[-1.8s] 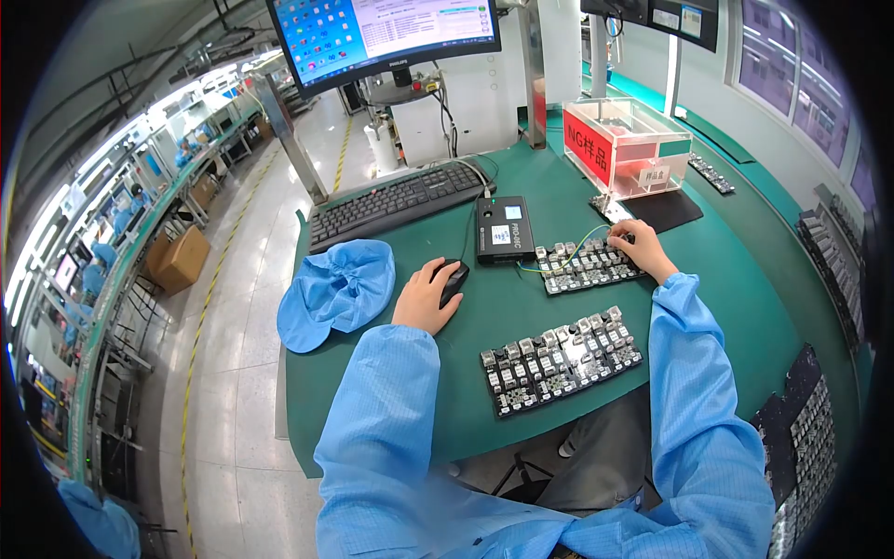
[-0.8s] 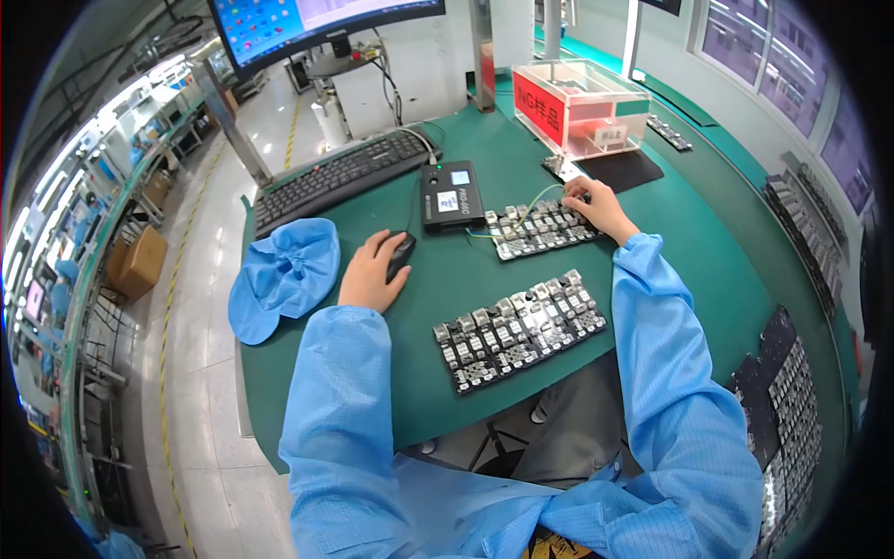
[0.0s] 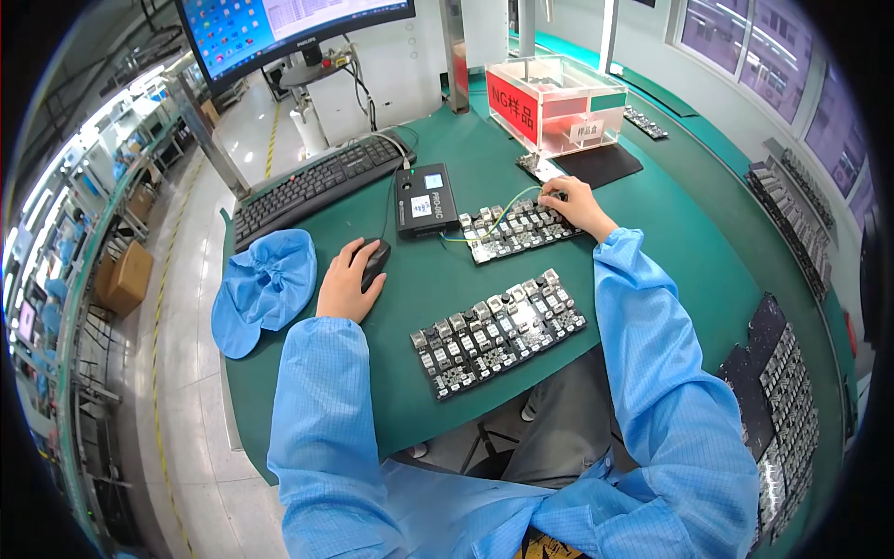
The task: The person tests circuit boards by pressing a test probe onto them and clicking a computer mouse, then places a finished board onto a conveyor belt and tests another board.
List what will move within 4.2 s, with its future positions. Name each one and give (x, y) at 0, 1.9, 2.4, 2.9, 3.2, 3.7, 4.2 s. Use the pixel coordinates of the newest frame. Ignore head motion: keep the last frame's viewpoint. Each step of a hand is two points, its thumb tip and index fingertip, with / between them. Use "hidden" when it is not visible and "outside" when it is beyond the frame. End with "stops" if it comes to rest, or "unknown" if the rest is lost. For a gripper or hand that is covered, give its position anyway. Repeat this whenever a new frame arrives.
test probe with green-yellow wire: (555, 194) (576, 194) stops
right hand: (542, 198)/(545, 192) (568, 194)/(567, 192) stops

